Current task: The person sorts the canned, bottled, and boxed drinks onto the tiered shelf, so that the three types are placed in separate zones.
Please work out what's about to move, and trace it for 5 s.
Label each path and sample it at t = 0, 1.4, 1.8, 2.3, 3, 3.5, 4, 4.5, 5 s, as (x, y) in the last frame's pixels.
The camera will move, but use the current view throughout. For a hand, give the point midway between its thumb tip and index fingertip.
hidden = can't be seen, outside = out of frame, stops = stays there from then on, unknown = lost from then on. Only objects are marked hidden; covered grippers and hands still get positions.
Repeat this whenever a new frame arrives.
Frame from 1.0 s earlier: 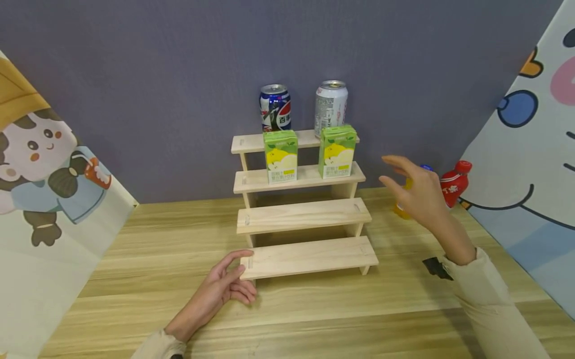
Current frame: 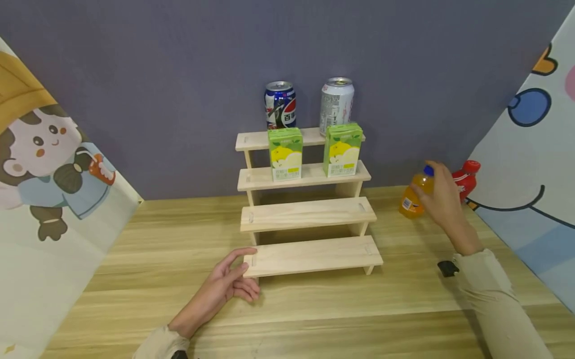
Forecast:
orange juice bottle with blue cap: (416, 194) (413, 189) (409, 183) (372, 180) (305, 185) (282, 190) stops
right hand: (426, 173) (420, 175) (413, 166) (375, 163) (300, 166) (274, 170) (278, 173) (283, 174) (299, 183)

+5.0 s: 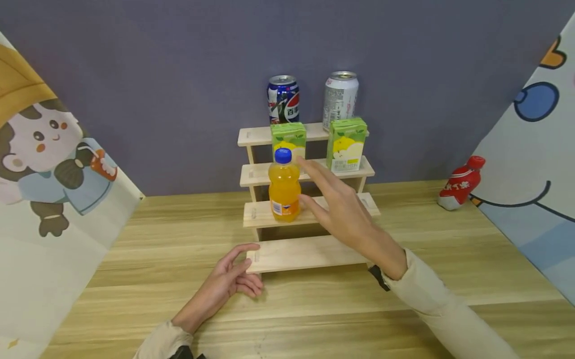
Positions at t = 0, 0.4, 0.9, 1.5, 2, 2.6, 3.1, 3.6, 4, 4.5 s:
red and white drink bottle: (461, 183) (461, 183) (461, 183) (461, 183) (461, 183) (461, 183) (464, 182) (467, 183) (460, 184) (453, 174)
right hand: (302, 179) (341, 173) (407, 153) (451, 145) (476, 151) (481, 164) (474, 169) (478, 170) (469, 171) (453, 166)

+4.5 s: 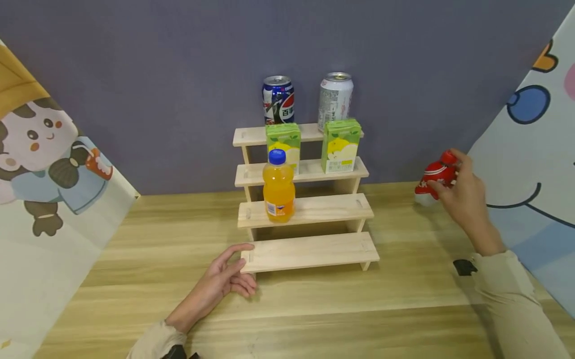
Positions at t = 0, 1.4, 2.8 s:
red and white drink bottle: (437, 177) (373, 168) (348, 175)
right hand: (447, 167) (380, 160) (358, 166)

